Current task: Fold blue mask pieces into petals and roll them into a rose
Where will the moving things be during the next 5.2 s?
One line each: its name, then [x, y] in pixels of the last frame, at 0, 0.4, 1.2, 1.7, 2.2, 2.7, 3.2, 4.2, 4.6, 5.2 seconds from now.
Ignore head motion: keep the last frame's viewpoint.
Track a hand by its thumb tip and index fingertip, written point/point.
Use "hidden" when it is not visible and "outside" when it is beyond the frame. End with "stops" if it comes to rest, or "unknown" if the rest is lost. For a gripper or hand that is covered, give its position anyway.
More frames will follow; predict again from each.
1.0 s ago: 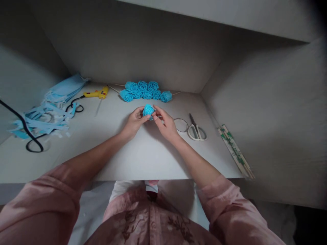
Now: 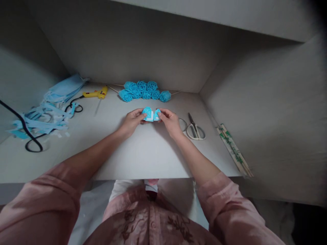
stack of folded blue petals: [148, 114] [142, 112] [148, 126] [146, 127] [150, 129] stops
single folded blue petal: [157, 114] [160, 113] [154, 121] [156, 117] [156, 116] [154, 114] [156, 100] [148, 100] [149, 101] [155, 107]
left hand: [149, 114]/[148, 110] [142, 111]/[141, 107] [150, 123]/[150, 118] [143, 125]/[145, 124] [148, 128]/[151, 124] [151, 115]/[149, 117] [153, 103]/[148, 106] [152, 96]/[150, 98] [151, 92]/[149, 97] [156, 108]/[149, 110]
right hand: [157, 112]/[155, 110] [160, 111]/[159, 109] [154, 117]/[152, 115] [157, 114]/[155, 111] [157, 114]/[157, 110] [155, 112]/[154, 107] [149, 98]/[150, 91] [150, 101]/[154, 105] [152, 102]/[154, 107] [157, 102]/[158, 104]

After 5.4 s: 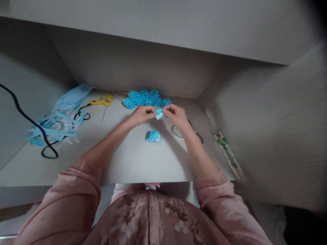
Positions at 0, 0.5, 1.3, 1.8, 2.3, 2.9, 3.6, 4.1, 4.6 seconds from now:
single folded blue petal: [159, 114] [168, 124] [157, 129] [153, 127] [149, 121] [152, 113] [145, 116] [143, 121] [140, 115]
left hand: [158, 115]/[154, 116] [152, 129]/[151, 130] [154, 132]/[149, 137] [148, 136]/[149, 132] [149, 134]/[150, 132] [150, 136]/[151, 132] [139, 114]/[142, 117] [145, 121]/[140, 124] [142, 118]/[139, 121]
right hand: [163, 111]/[163, 112] [170, 121]/[171, 123] [161, 127]/[163, 128] [158, 124]/[159, 126] [153, 117]/[154, 118] [151, 111]/[152, 114] [147, 111]/[147, 114] [140, 116]/[143, 117] [142, 113]/[140, 110]

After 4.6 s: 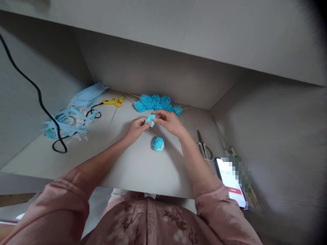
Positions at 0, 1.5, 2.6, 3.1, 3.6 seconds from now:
single folded blue petal: [151, 120] [151, 121] [157, 128] [157, 128] [156, 126]
left hand: [152, 123]/[148, 126] [153, 124]/[149, 125] [158, 130]/[153, 132] [156, 130]/[152, 132] [155, 128]/[151, 130]
right hand: [153, 119]/[151, 115] [154, 120]/[149, 114] [160, 123]/[155, 121] [189, 115]/[181, 115] [209, 117]/[202, 118]

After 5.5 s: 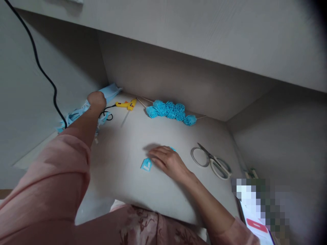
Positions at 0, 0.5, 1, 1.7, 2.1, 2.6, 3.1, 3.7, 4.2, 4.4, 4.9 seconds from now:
whole blue face mask: [109, 92] [110, 91] [110, 91] [110, 91] [122, 79] [208, 145] [263, 211] [259, 219] [254, 203] [254, 203] [266, 204]
left hand: [105, 100]/[106, 101] [103, 96]/[99, 96] unknown
right hand: [152, 160]/[148, 154] [154, 158]/[149, 154] [155, 157]/[149, 154] [154, 157]/[150, 155] [161, 148]/[156, 139] [212, 144]/[210, 131] [266, 202]/[277, 183] [269, 203]/[268, 191] [237, 200]/[242, 192] [239, 204]/[241, 193] [275, 214]/[273, 197]

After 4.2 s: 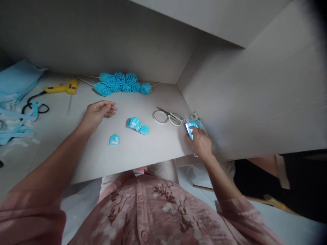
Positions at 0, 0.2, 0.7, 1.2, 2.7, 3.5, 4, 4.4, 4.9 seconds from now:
single folded blue petal: [114, 140] [114, 140] [114, 140] [114, 140] [114, 140] [119, 118] [121, 111] [122, 110] [118, 109]
whole blue face mask: [195, 131] [195, 131] [199, 126] [163, 106] stops
left hand: [113, 105]/[115, 105] [113, 105]/[115, 105] [113, 105]/[115, 105] [114, 106]/[115, 106] [119, 112]/[121, 113] [115, 106]/[123, 113] [124, 115]/[118, 118] [121, 111]/[119, 114] [116, 109]/[114, 112]
right hand: [188, 135]/[190, 128] [190, 136]/[190, 129] [205, 131]/[204, 122] [195, 104]/[197, 95] [145, 120]/[140, 116] [121, 118]/[119, 114] [124, 109]/[122, 102] [125, 109]/[124, 101] [148, 99]/[145, 94]

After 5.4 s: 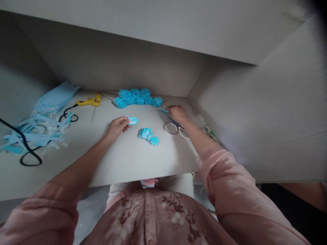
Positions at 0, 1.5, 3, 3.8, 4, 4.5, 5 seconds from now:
single folded blue petal: [133, 120] hidden hidden [127, 125] stops
thin white tape roll: [171, 128] [165, 127] [143, 112] [150, 122] [154, 125] [159, 126] [152, 121]
white-handled scissors: [181, 130] hidden [167, 138] [158, 146] [158, 143] [161, 140] [158, 151]
left hand: [131, 121]/[129, 124] [148, 126]/[152, 119] [135, 111]/[138, 118] [143, 118]/[149, 128] [145, 122]/[151, 131] [149, 133]/[151, 138] [148, 126]/[148, 131]
right hand: [169, 113]/[165, 111] [169, 130]/[167, 131] [173, 144]/[159, 136] [168, 143]/[146, 146] [166, 141]/[146, 143] [170, 139]/[149, 142] [171, 153]/[146, 153]

